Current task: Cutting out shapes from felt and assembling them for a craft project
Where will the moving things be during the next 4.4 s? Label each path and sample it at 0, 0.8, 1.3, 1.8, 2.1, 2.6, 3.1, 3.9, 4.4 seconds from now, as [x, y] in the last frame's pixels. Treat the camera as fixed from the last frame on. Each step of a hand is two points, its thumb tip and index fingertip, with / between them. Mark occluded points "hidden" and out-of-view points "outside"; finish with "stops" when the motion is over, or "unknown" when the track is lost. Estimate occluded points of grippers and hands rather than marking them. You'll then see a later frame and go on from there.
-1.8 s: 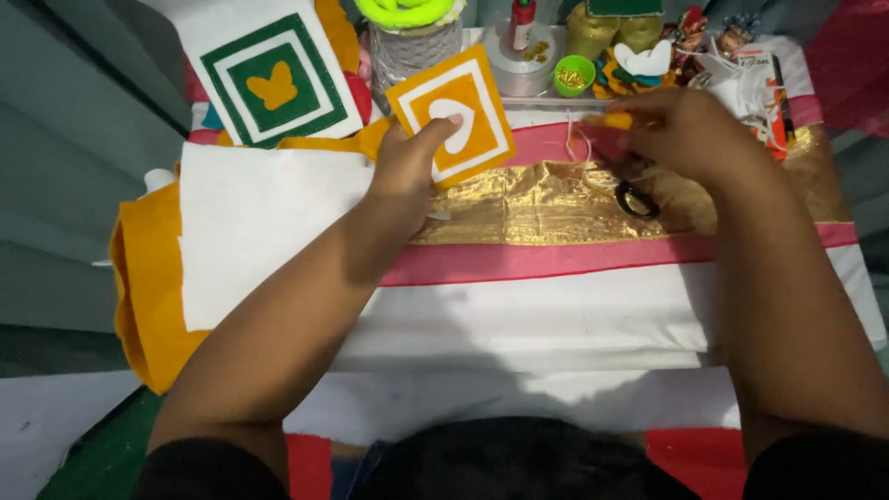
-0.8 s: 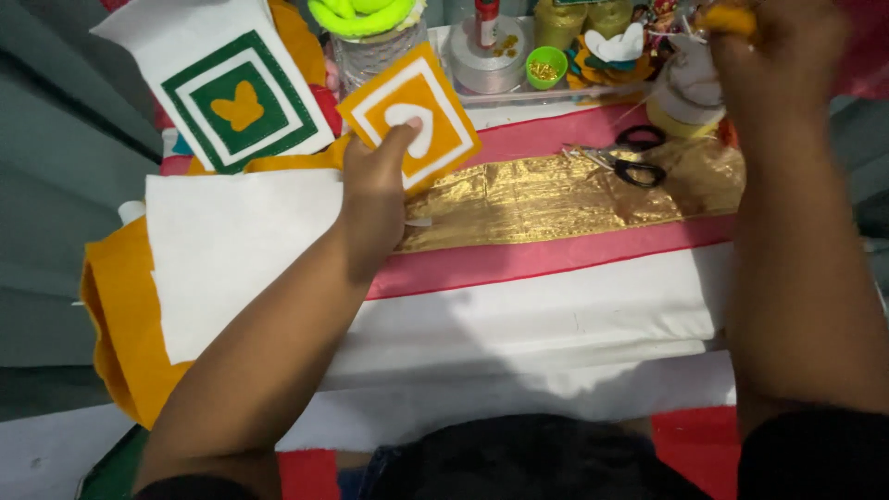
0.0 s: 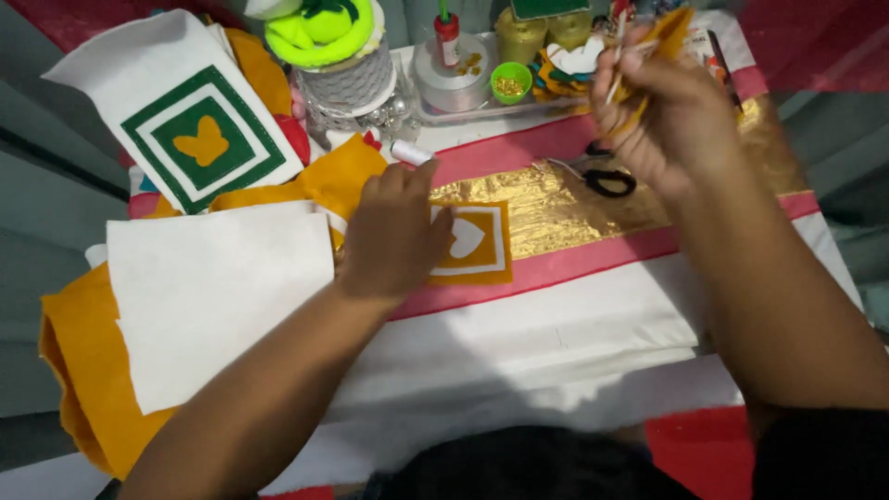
bunch of orange and white felt scraps: [656, 47] [670, 34] [663, 53] [661, 62] [643, 67] [624, 84] stops
thin white thread: hidden hidden [531, 115] [526, 139] [523, 154] [517, 179] [501, 192] [572, 113] [524, 135]
left hand: [448, 212]/[433, 160] [485, 225]/[496, 239] [426, 167]/[444, 186] [445, 180]/[461, 200] [442, 177]/[461, 196] [464, 199]/[481, 210] [462, 199]/[479, 202] [430, 176]/[445, 180] [430, 175]/[449, 181]
right hand: [623, 61]/[632, 38] [635, 74]/[649, 50] [649, 64]/[676, 40] [668, 72]/[671, 70] [639, 89]/[660, 93] [529, 135]/[520, 117] [533, 191]/[518, 189] [716, 4]/[737, 5] [608, 101]/[591, 86]

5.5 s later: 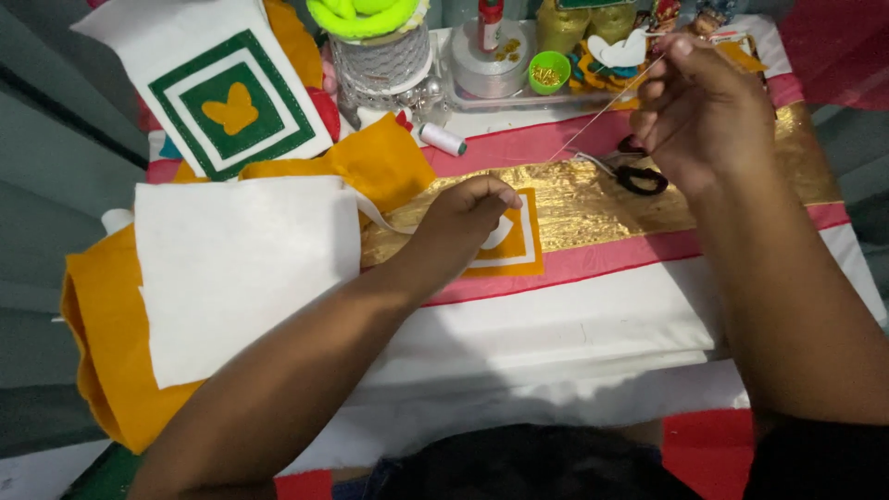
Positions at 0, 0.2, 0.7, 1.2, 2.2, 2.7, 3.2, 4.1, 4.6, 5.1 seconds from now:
thin white thread: [597, 117] [606, 115] [628, 113] [609, 95] [503, 186] [512, 194] [520, 191] [511, 179] [519, 195] [519, 185]
left hand: [508, 194]/[518, 209] [507, 200]/[516, 213] [515, 206]/[525, 220] [475, 173]/[494, 181] [493, 162]/[531, 194] [504, 187]/[512, 201] [501, 193]/[512, 209] [502, 184]/[506, 191] [514, 196]/[512, 199] [514, 189]/[521, 178]
right hand: [674, 44]/[669, 47] [700, 29]/[696, 34] [749, 14]/[754, 12] [773, 19]/[783, 40] [512, 212]/[520, 181] [522, 196]/[521, 198] [528, 184]/[525, 178] [524, 181]/[517, 177] [529, 193]/[518, 183] [534, 184]/[521, 179]

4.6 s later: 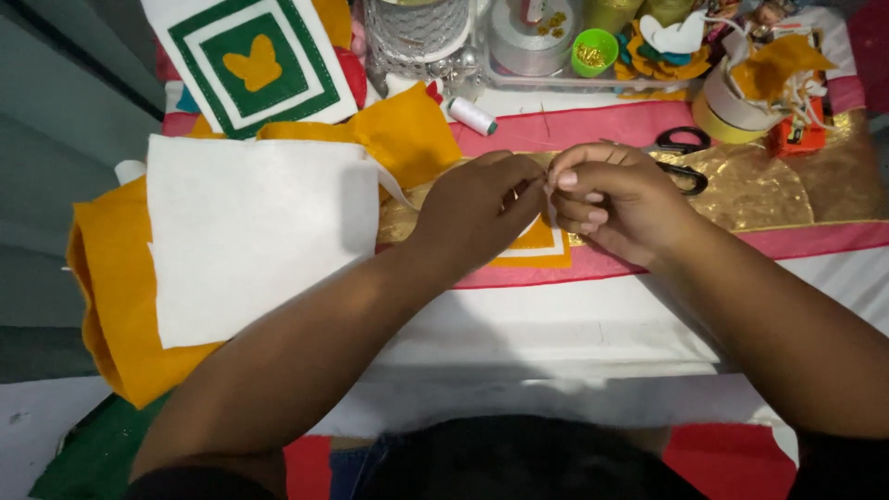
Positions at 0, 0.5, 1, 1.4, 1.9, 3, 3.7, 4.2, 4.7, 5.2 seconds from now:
thin white thread: [550, 183] [552, 173] [543, 166] [547, 164] [537, 161] [555, 172] [546, 146] [537, 153] [533, 173] [545, 175]
left hand: [545, 185]/[541, 187] [547, 176]/[556, 165] [517, 142]/[540, 138] [547, 172]/[554, 154] [525, 149]/[533, 141] [542, 173]/[541, 178] [537, 164]/[543, 173] [531, 164]/[530, 173] [512, 170]/[533, 151] [530, 163]/[528, 135]
right hand: [561, 182]/[550, 171] [567, 174]/[554, 167] [564, 165]/[555, 157] [561, 164]/[554, 154] [553, 177]/[538, 163] [567, 153]/[565, 149] [554, 170]/[551, 159] [545, 187]/[531, 180] [547, 191]/[541, 165] [559, 170]/[550, 167]

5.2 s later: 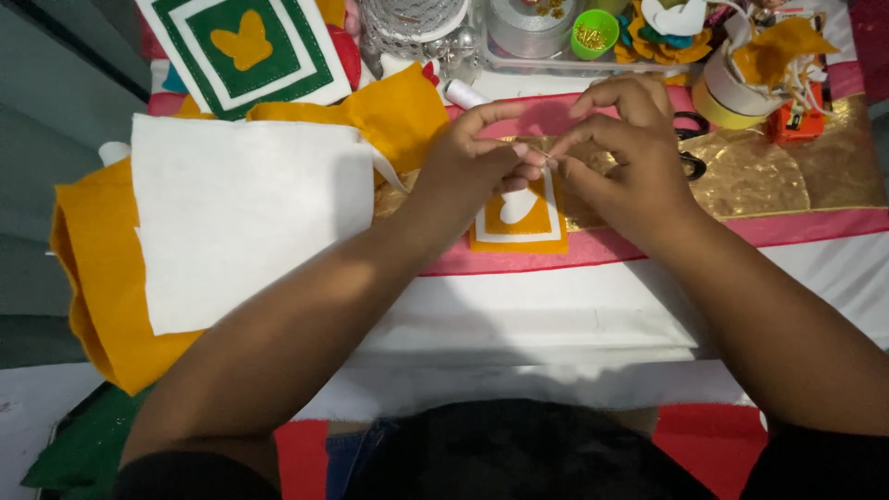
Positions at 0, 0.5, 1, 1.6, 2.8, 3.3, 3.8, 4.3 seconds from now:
thin white thread: [546, 158] [556, 154] [554, 158] [554, 135] [551, 152] [541, 160] [530, 167] [542, 141]
left hand: [532, 145]/[529, 116] [532, 134]/[541, 129] [547, 155]/[548, 162] [523, 142]/[530, 144] [545, 162]/[546, 159] [526, 142]/[529, 147] [522, 139]/[527, 147] [519, 130]/[530, 159]
right hand: [561, 153]/[552, 150] [573, 135]/[577, 144] [564, 148]/[567, 141] [573, 146]/[568, 158] [556, 152]/[555, 152] [551, 185]/[547, 180] [537, 177]/[530, 170] [566, 146]/[561, 135]

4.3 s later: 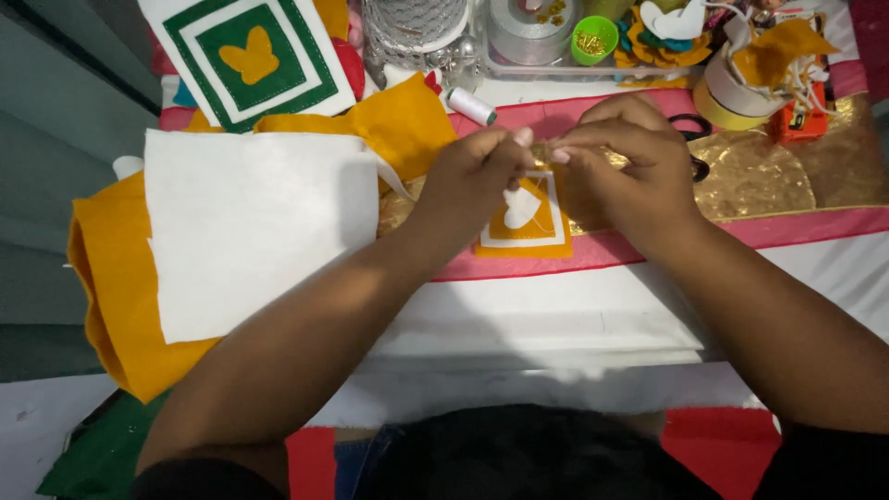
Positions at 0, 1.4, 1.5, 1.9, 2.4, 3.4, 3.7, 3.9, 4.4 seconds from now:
thin white thread: [542, 147] [545, 153] [544, 152] [542, 166] [545, 167] stops
left hand: [519, 137]/[531, 165] [534, 153]/[543, 166] [534, 153]/[543, 166] [533, 151]/[542, 165] [532, 148]/[536, 163] [538, 155]/[551, 153] [540, 166]/[547, 159] [536, 160]/[546, 152] [540, 166]/[548, 154]
right hand: [566, 152]/[561, 142] [553, 157]/[557, 139] [550, 157]/[551, 147] [545, 164]/[545, 146] [550, 176]/[549, 167] [559, 169]/[557, 163] [560, 161]/[556, 157] [560, 168]/[555, 167] [557, 166]/[551, 167]

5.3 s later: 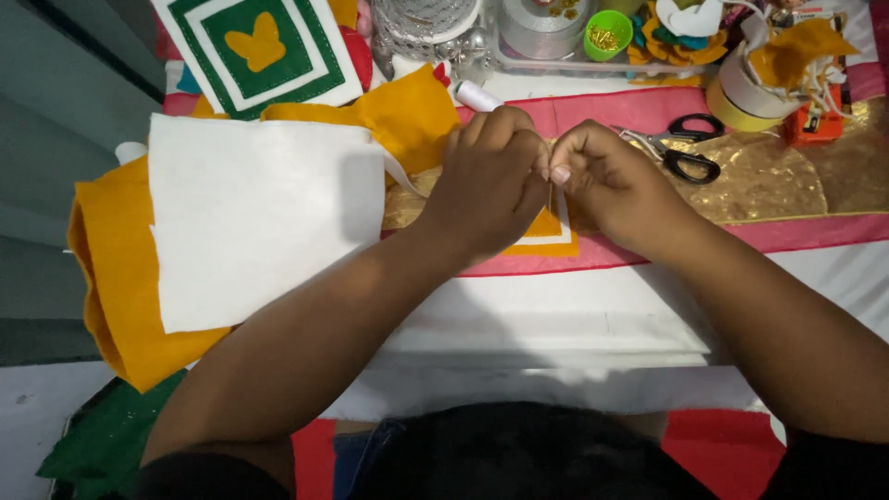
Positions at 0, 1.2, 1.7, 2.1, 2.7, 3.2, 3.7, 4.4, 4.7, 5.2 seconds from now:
thin white thread: [549, 178] [547, 156] [555, 147] [547, 165] [551, 179] [562, 167] [552, 160] stops
left hand: [539, 170]/[531, 178] [524, 146]/[525, 150] [528, 152]/[528, 163] [530, 160]/[534, 174] [559, 161]/[560, 168] [553, 166]/[548, 183] [552, 154]/[549, 163] [544, 161]/[546, 156] [543, 168]/[550, 156] [538, 167]/[547, 158]
right hand: [544, 174]/[542, 166] [569, 164]/[556, 158] [581, 153]/[585, 154] [551, 167]/[555, 145] [554, 194]/[550, 182] [571, 157]/[576, 161] [559, 160]/[555, 146] [567, 153]/[561, 140] [562, 151]/[555, 142] [567, 156]/[561, 145]

